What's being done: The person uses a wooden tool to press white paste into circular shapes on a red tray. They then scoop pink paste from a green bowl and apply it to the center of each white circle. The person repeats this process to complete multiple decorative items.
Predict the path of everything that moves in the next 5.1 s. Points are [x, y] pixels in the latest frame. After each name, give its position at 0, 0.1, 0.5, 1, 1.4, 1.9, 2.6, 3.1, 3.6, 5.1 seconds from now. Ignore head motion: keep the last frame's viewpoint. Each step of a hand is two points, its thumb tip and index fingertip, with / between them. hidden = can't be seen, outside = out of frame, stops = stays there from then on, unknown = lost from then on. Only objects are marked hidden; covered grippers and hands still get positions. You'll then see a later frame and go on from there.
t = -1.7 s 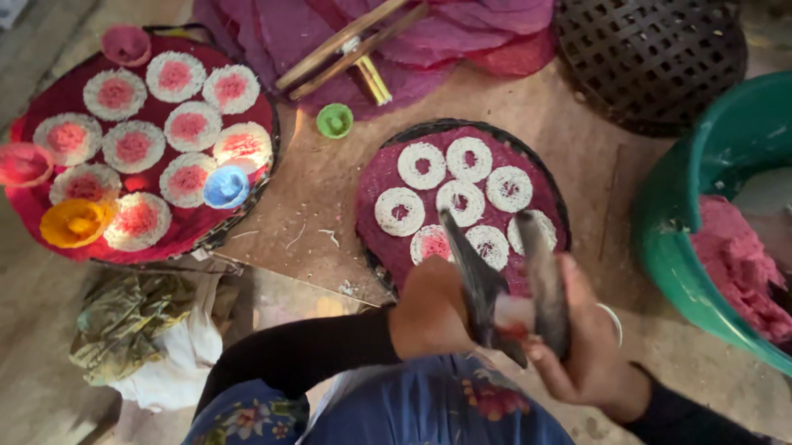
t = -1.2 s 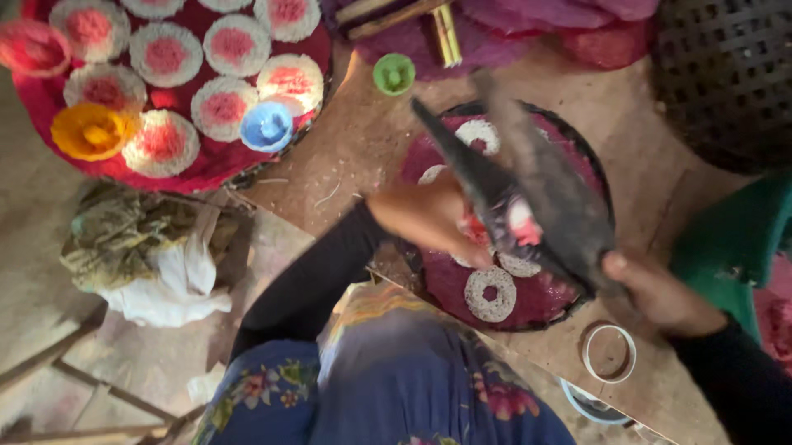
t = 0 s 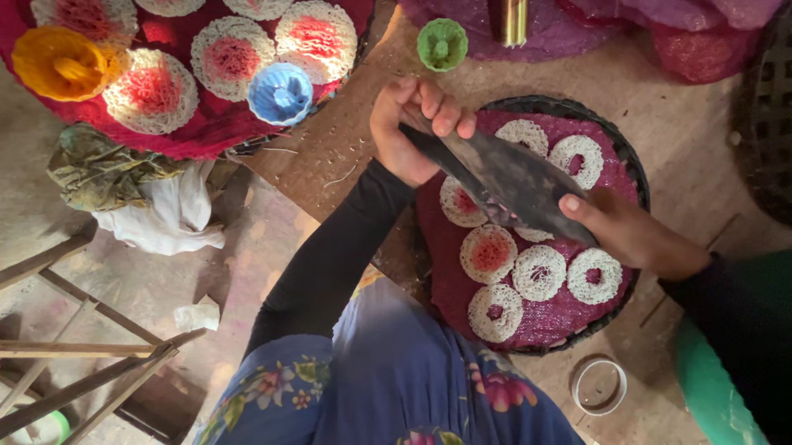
dark wooden press half with hole and red nozzle: [489, 198] [487, 193] [571, 215] [549, 219] [552, 191] [532, 157] [582, 157] [583, 164] [607, 163] [654, 327]
dark wooden press handle with white plunger: [520, 179] [518, 172] [613, 199] [584, 202] [598, 180] [564, 138] [630, 140] [619, 147] [651, 150] [700, 350]
left hand: [405, 74]/[422, 107] [406, 57]/[427, 97] [535, 47]/[549, 88] [524, 71]/[525, 106] [519, 34]/[533, 84] [454, 30]/[462, 69] [513, 8]/[540, 67] [521, 41]/[529, 83] [561, 18]/[588, 69] [605, 111]/[598, 66]
right hand: [558, 198]/[539, 213] [566, 196]/[543, 198] [655, 230]/[607, 243] [621, 233]/[592, 276] [640, 211]/[602, 212] [608, 146]/[594, 173] [669, 147]/[628, 171] [660, 142]/[656, 197] [697, 167]/[676, 193] [681, 399]/[618, 334]

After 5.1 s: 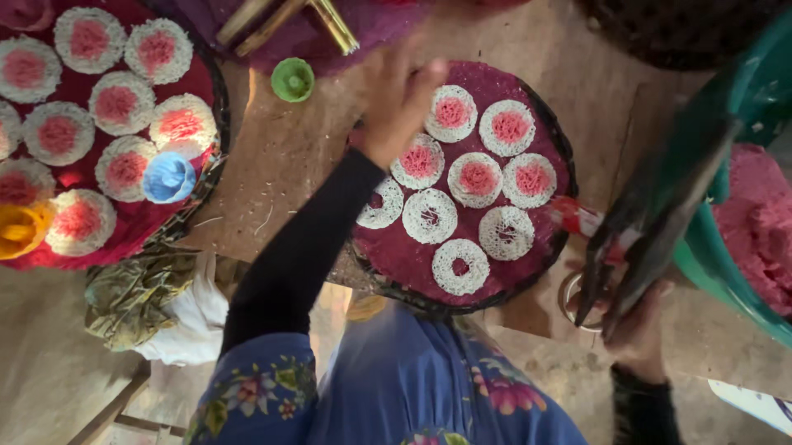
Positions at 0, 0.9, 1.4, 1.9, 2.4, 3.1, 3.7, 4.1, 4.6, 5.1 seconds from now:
dark wooden press half with hole and red nozzle: [619, 222] [444, 215] [427, 207] [386, 198] [378, 191] [403, 223] [378, 269] [392, 342] [252, 360] [252, 349]
dark wooden press handle with white plunger: [668, 222] [461, 191] [448, 185] [392, 175] [386, 166] [459, 246] [637, 295] [415, 185] [257, 234] [254, 230]
left hand: [436, 62]/[421, 31] [334, 144]/[354, 178] [308, 146]/[340, 182] [247, 157]/[283, 184] [233, 163]/[280, 187] [441, 233]/[436, 187] [395, 314]/[390, 289] [410, 269]/[402, 241] [267, 302]/[258, 271] [266, 295]/[262, 266]
right hand: [670, 277]/[595, 246] [514, 183]/[548, 214] [499, 178]/[521, 186] [443, 160]/[485, 180] [436, 153]/[471, 158] [465, 114]/[464, 76] [615, 269]/[641, 237] [445, 147]/[461, 128] [380, 246]/[374, 225] [398, 196]/[396, 187]

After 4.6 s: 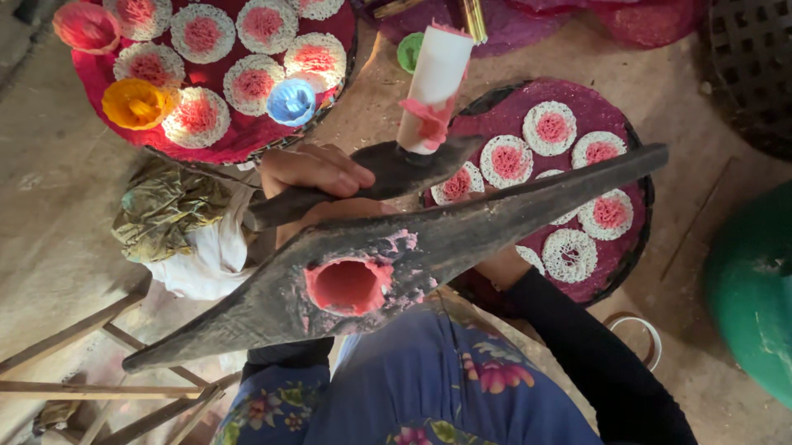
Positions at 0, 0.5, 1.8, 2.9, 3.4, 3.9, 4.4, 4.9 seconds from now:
dark wooden press half with hole and red nozzle: [349, 282] [356, 271] [489, 210] [705, 221] [688, 186] [696, 183] [706, 193] [724, 242]
dark wooden press handle with white plunger: [390, 169] [392, 164] [595, 138] [720, 130] [675, 105] [675, 96] [692, 102] [715, 126]
long spatula with pink paste: hidden hidden outside outside [695, 259] [707, 300] [726, 311] [745, 295]
left hand: [376, 234]/[378, 203] [383, 226]/[386, 200] [511, 197]/[558, 169] [734, 193]/[745, 161] [743, 156]/[722, 123] [720, 127]/[704, 111] [727, 161]/[744, 136] [781, 211]/[776, 178]
right hand: [440, 232]/[439, 211] [475, 190]/[474, 181] outside outside [652, 308]/[696, 269] [705, 331]/[722, 299] [713, 336]/[728, 296] [755, 384]/[781, 312]

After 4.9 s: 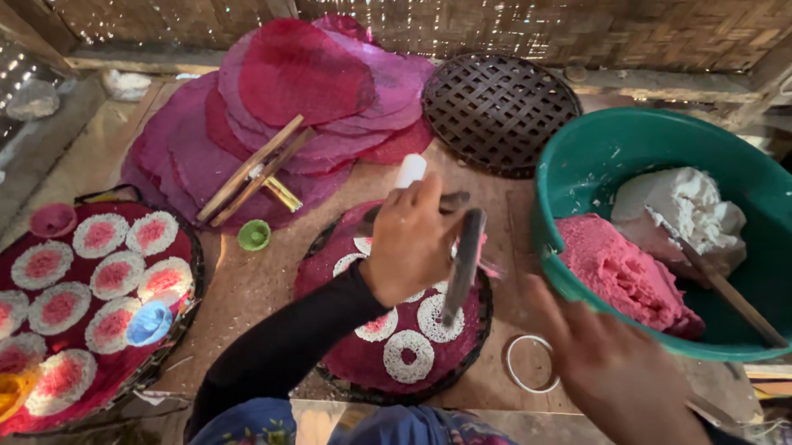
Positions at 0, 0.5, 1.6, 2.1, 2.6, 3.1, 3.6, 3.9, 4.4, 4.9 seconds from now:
dark wooden press half with hole and red nozzle: [465, 262] [350, 204] [419, 337] [425, 316] [478, 177] [513, 260] [405, 301] [389, 308] [388, 317] [381, 306]
dark wooden press handle with white plunger: [408, 204] [444, 248] [511, 310] [481, 310] [496, 158] [550, 250] [422, 262] [397, 277] [389, 292] [383, 281]
round woven tray with red cloth and nine paste circles: [394, 300] [394, 300] [394, 300] [394, 300] [407, 293] [407, 290] [386, 283] stops
long spatula with pink paste: [520, 284] [646, 286] [630, 292] stops
left hand: [474, 229]/[460, 213] [388, 148]/[395, 154] [438, 363]/[432, 337] [405, 345]/[394, 322] [352, 390]/[308, 368] [316, 271]/[290, 264] [225, 235]/[288, 211] [237, 270]/[275, 266] [263, 274]/[284, 287] [238, 266]/[269, 281]
right hand: [581, 341]/[546, 283] [655, 295]/[661, 280] [488, 368]/[503, 276] [498, 357]/[448, 338] [499, 178]/[461, 193] [541, 291]/[502, 278] [476, 289]/[462, 314] [435, 273]/[431, 297] [402, 290]/[419, 318] [413, 282]/[423, 300]

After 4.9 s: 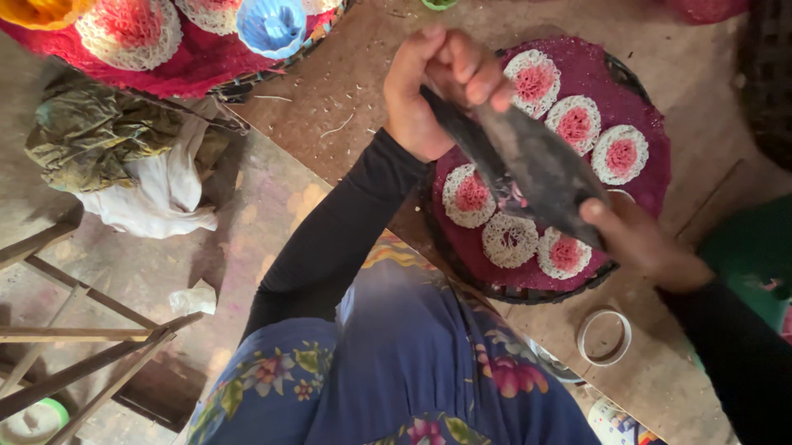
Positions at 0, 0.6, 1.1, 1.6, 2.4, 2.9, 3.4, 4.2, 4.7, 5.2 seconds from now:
dark wooden press half with hole and red nozzle: [505, 183] [527, 237] [531, 219] [602, 189] [756, 126] stops
dark wooden press handle with white plunger: [544, 167] [563, 227] [567, 211] [753, 114] [696, 121] stops
round woven tray with red cloth and nine paste circles: [547, 167] [547, 167] [547, 167] [547, 167] [547, 180] [549, 182] [507, 4] outside stops
left hand: [432, 26]/[453, 81] [493, 101]/[495, 140] [508, 78]/[516, 128] [369, 122]/[368, 138] [441, 154]/[411, 116] [448, 144]/[411, 102] outside outside [17, 90]/[17, 98] [251, 186]/[249, 187]
right hand: [582, 197]/[554, 211] [605, 247]/[580, 280] [605, 237]/[586, 260] [754, 145]/[745, 154] [655, 199]/[657, 194] [657, 184]/[664, 172] [653, 72]/[679, 25] outside [359, 79]/[353, 67] [292, 109]/[271, 58]

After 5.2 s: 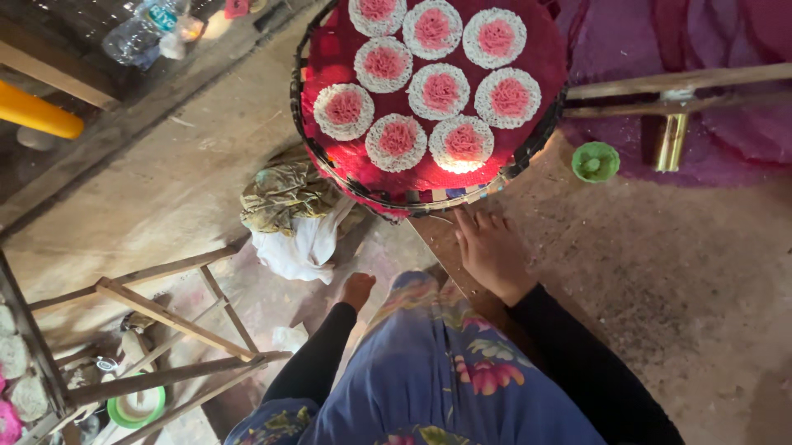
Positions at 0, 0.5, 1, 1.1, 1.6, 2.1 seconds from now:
left hand: [387, 266]/[384, 266] [392, 312]/[386, 316] [390, 291]/[385, 305] [392, 288]/[391, 305] [402, 275]/[406, 278] [427, 273]/[426, 274]
right hand: [451, 228]/[448, 191] [460, 241]/[456, 206] [465, 239]/[464, 201] [491, 218]/[496, 182] [660, 220]/[699, 201] [783, 394]/outside

